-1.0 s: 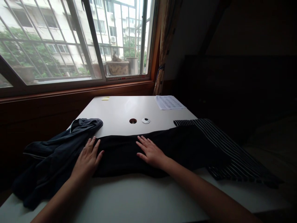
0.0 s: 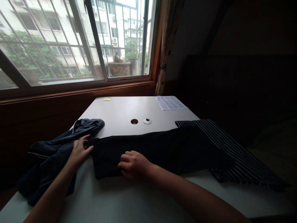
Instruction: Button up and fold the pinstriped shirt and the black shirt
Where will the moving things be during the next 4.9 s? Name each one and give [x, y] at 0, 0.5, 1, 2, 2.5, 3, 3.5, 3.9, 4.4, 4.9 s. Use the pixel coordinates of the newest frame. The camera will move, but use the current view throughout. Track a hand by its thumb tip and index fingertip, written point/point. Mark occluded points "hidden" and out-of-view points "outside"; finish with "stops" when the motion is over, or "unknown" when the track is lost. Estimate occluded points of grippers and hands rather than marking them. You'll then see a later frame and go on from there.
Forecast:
left hand: [94, 145]/[89, 136] [98, 139]/[100, 135] [104, 137]/[102, 138] [129, 144]/[130, 134] [124, 143]/[131, 137] [127, 146]/[132, 139] [128, 148]/[132, 138] [137, 149]/[138, 138] [139, 150]/[143, 138] [132, 163]/[140, 151]
right hand: [121, 170]/[121, 168] [121, 178]/[119, 172] [122, 178]/[118, 172] [144, 149]/[141, 140] [151, 145]/[149, 137] [152, 148]/[152, 147] [154, 147]/[153, 148] [154, 148]/[152, 149] [162, 148]/[158, 140] [187, 134]/[186, 127]

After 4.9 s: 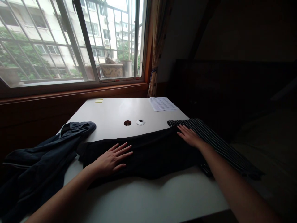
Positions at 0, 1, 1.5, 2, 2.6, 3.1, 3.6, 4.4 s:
left hand: [125, 166]/[133, 153] [114, 173]/[117, 176] [127, 168]/[131, 164] [136, 151]/[138, 141] [134, 151]/[136, 140] [141, 165]/[146, 152] [141, 172]/[149, 159] [142, 174]/[149, 160]
right hand: [179, 133]/[177, 127] [159, 178]/[156, 177] [162, 181]/[160, 183] [152, 150]/[150, 139] [185, 139]/[183, 131] [165, 149]/[164, 137] [179, 153]/[177, 141] unknown

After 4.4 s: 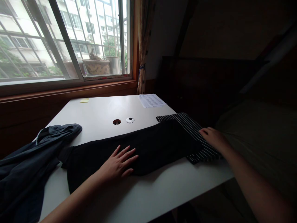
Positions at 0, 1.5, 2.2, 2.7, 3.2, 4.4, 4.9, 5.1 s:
black shirt: [137, 151] [136, 151] [136, 152] [135, 156] [119, 163] [130, 157] [133, 156] [134, 156]
left hand: [132, 171]/[139, 157] [137, 177]/[143, 169] [86, 152]/[89, 141] [77, 156]/[82, 149] [75, 155]/[80, 149] [93, 158]/[100, 150] [115, 155]/[123, 148] [127, 150]/[135, 140]

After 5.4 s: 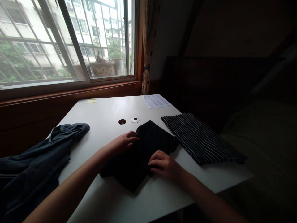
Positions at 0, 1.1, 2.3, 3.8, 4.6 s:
black shirt: [140, 155] [137, 155] [138, 155] [130, 162] [127, 164]
left hand: [132, 144]/[141, 141] [126, 137]/[127, 134] [130, 137]/[130, 134] [102, 147]/[104, 144] [98, 149]/[101, 146]
right hand: [151, 170]/[149, 165] [153, 170]/[148, 169] [153, 175]/[153, 177] [117, 211]/[124, 209] [115, 220]/[122, 213]

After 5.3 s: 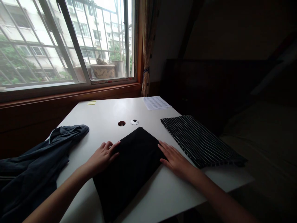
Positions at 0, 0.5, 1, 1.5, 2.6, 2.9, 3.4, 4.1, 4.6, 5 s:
left hand: [118, 153]/[120, 143] [107, 169]/[108, 152] [99, 155]/[104, 144] [118, 137]/[122, 135] [113, 134]/[117, 133] [118, 133]/[122, 128] [126, 142]/[127, 133] [114, 134]/[116, 131] [117, 136]/[119, 133] [117, 137]/[120, 133]
right hand: [160, 160]/[157, 145] [154, 152]/[151, 140] [147, 137]/[144, 133] [155, 141]/[150, 137] [155, 136]/[151, 137] [154, 133]/[149, 130] [142, 145]/[140, 133] [151, 136]/[147, 133] [151, 136]/[147, 135] [151, 137]/[147, 135]

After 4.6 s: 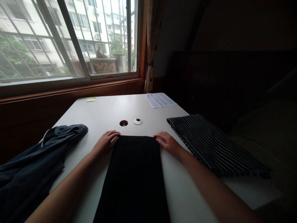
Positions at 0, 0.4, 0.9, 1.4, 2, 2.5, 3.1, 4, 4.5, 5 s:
black shirt: [134, 177] [134, 176] [134, 176] [135, 176] [133, 171] [124, 163] stops
left hand: [118, 138]/[121, 134] [119, 139]/[122, 135] [119, 139]/[122, 135] [119, 137]/[120, 136] [117, 133]/[116, 132] [101, 128]/[102, 125] [112, 139]/[117, 134] [100, 220]/[115, 203] [99, 217]/[113, 205] [98, 210]/[100, 195]
right hand: [157, 139]/[153, 137] [157, 140]/[153, 138] [157, 140]/[153, 138] [155, 138]/[155, 138] [151, 134]/[151, 134] [135, 123]/[133, 120] [139, 142]/[135, 139] [159, 194]/[156, 181] [162, 187]/[158, 191] [162, 189]/[157, 189]

